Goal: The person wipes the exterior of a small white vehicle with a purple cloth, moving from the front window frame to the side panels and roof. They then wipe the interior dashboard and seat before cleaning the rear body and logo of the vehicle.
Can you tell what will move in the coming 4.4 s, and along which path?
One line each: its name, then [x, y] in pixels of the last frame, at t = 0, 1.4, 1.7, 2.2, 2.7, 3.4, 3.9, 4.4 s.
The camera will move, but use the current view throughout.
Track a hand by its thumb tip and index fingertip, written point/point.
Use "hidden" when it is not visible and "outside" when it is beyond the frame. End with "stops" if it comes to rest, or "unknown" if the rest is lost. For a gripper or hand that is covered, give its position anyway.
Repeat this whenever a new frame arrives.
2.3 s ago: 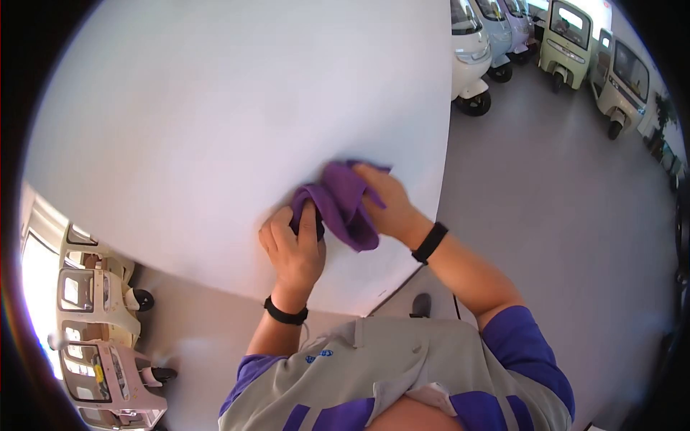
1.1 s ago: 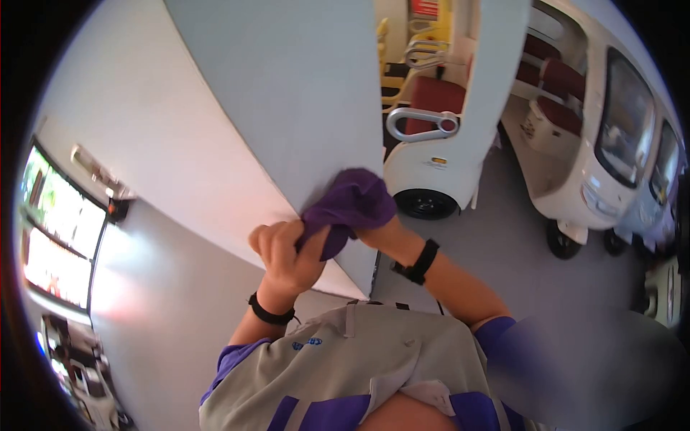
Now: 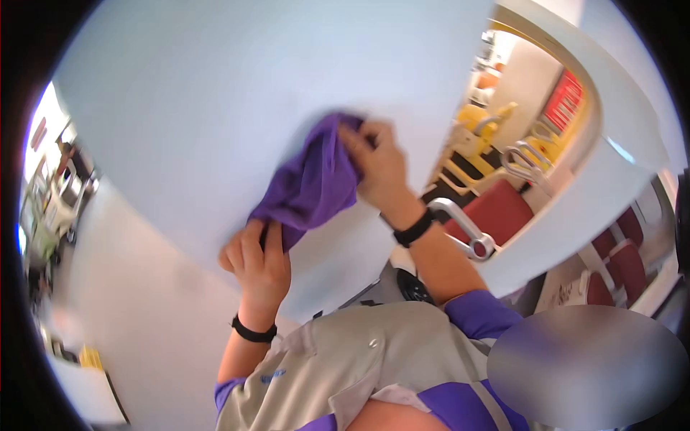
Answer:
purple cloth: [313, 181] [617, 193] [629, 121] [667, 182] [644, 136] [647, 159] [563, 25] [531, 12]
left hand: [272, 237]/[272, 220] [595, 191]/[612, 172] [610, 120]/[621, 101] [654, 172]/[660, 166] [628, 129]/[635, 123] [626, 151]/[630, 151] [545, 36]/[552, 32] [527, 36]/[530, 24]
right hand: [348, 157]/[329, 127] [607, 197]/[625, 182] [620, 139]/[634, 121] [667, 193]/[667, 192] [641, 155]/[645, 141] [644, 172]/[649, 152] [565, 37]/[566, 33] [538, 27]/[534, 17]

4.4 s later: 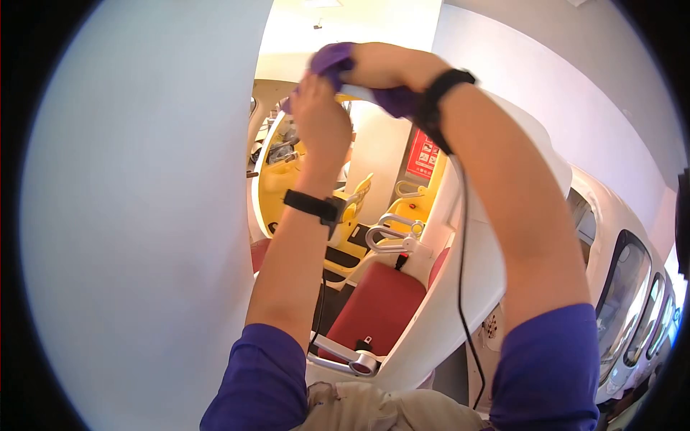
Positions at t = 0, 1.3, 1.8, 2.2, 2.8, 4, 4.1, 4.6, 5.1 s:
purple cloth: [332, 65] [424, 85] [575, 162] [573, 156] [569, 206] [495, 299] [457, 333] [482, 286] [446, 330]
left hand: [329, 104]/[331, 83] [419, 120]/[426, 107] [568, 189]/[565, 173] [574, 170]/[564, 160] [564, 226]/[567, 215] [466, 301]/[471, 291] [443, 332]/[444, 323] [458, 289]/[467, 272] [433, 342]/[439, 326]
right hand: [345, 81]/[342, 69] [427, 106]/[428, 93] [573, 169]/[564, 159] [568, 160]/[563, 156] [556, 214]/[562, 202] [494, 299]/[505, 282] [452, 332]/[464, 322] [473, 279]/[487, 268] [457, 329]/[465, 319]

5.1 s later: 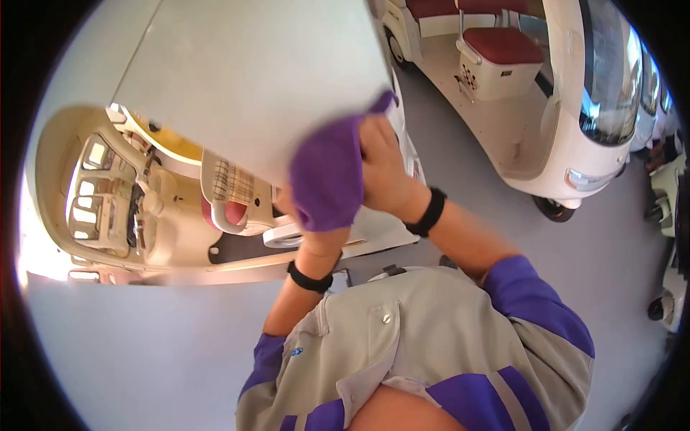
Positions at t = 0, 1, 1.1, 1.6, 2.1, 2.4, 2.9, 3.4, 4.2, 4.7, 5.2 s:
purple cloth: [328, 172] [363, 2] [386, 59] [392, 19] outside [412, 105] [417, 112] [402, 135] [375, 205] [342, 221] [304, 225]
left hand: [341, 185]/[324, 166] [348, 80]/[353, 46] [366, 115]/[371, 97] [347, 87]/[355, 55] [391, 21]/outside [410, 139]/[411, 131] [419, 139]/[414, 128] [395, 144]/[387, 144] [337, 231]/[333, 228] [327, 209]/[322, 203] [282, 231]/[278, 230]
right hand: [333, 169]/[325, 154] outside [378, 46]/[372, 30] outside outside [387, 106]/[383, 90] [412, 116]/[402, 109] [405, 94]/[403, 91] [364, 216]/[356, 213] [340, 229]/[329, 224] [293, 234]/[283, 227]

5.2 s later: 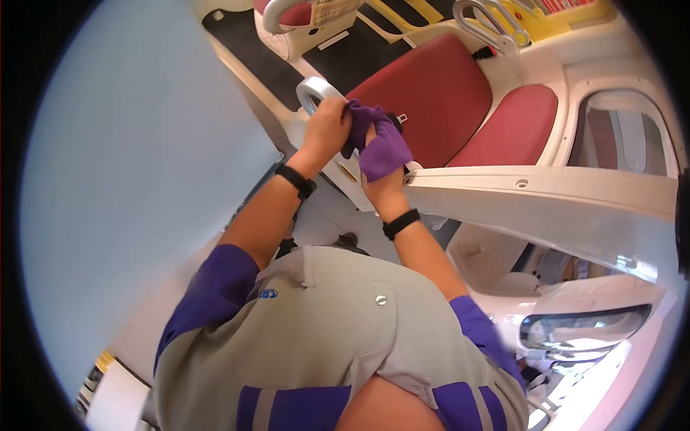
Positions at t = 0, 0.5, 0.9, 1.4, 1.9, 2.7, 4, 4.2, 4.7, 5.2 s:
purple cloth: [377, 142] [396, 168] [480, 250] [566, 272] [549, 254] [586, 201] [615, 217] [628, 209] [640, 247] [668, 230]
left hand: [347, 111]/[343, 103] [376, 115]/[380, 100] [471, 231]/[493, 237] [571, 286]/[588, 281] [555, 278]/[574, 282] [573, 224]/[592, 217] [612, 232]/[627, 234] [613, 220]/[630, 227] [641, 272]/[656, 274] [657, 247]/[669, 251]
right hand: [363, 137]/[365, 120] [384, 162]/[383, 147] [460, 222]/[476, 219] [542, 258]/[576, 260] [529, 235]/[544, 227] [575, 192]/[589, 187] [610, 205]/[621, 210] [633, 188]/[644, 193] [628, 235]/[641, 245] [667, 209]/[678, 219]

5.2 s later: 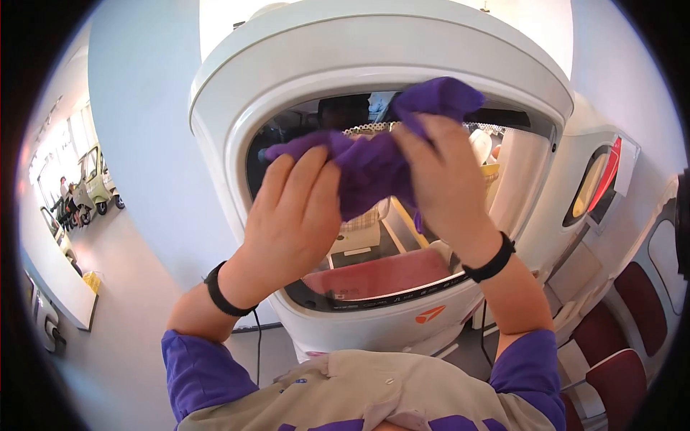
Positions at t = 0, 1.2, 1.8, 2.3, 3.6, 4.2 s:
purple cloth: [372, 162] [259, 96] [515, 47] [478, 106] [537, 132] [569, 127]
left hand: [325, 196]/[339, 161] [197, 128]/[192, 81] [472, 74]/[484, 44] [430, 142]/[429, 91] [534, 170]/[537, 131] [561, 150]/[567, 127]
right hand: [409, 161]/[397, 126] [305, 89]/[281, 51] [529, 55]/[524, 36] [504, 99]/[504, 67] [548, 141]/[557, 126] [583, 116]/[589, 104]

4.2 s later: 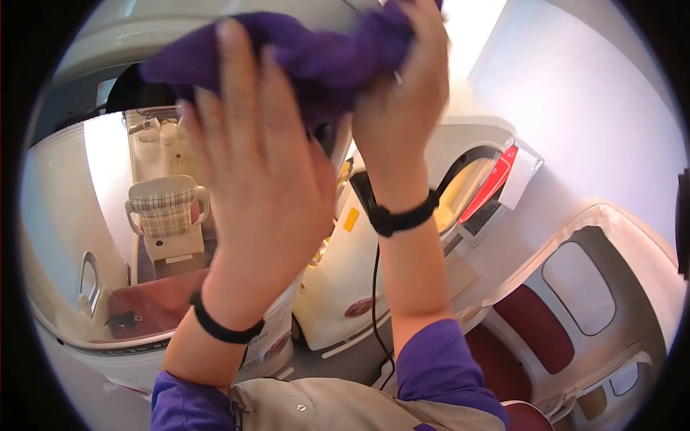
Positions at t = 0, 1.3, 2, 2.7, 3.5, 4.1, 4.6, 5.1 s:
purple cloth: [307, 59] [340, 184] [320, 225] [305, 281] [292, 276] [276, 257] [269, 275] [166, 252]
left hand: [289, 131]/[269, 54] [341, 215]/[357, 181] [319, 251]/[330, 216] [287, 305]/[298, 292] [283, 295]/[292, 275] [246, 286]/[251, 252] [249, 313]/[249, 287] [165, 287]/[137, 256]
right hand: [391, 38]/outside [342, 181]/[359, 156] [332, 230]/[340, 211] [316, 282]/[320, 269] [300, 274]/[304, 260] [306, 231]/[315, 211] [273, 265]/[281, 244] [188, 241]/[165, 212]

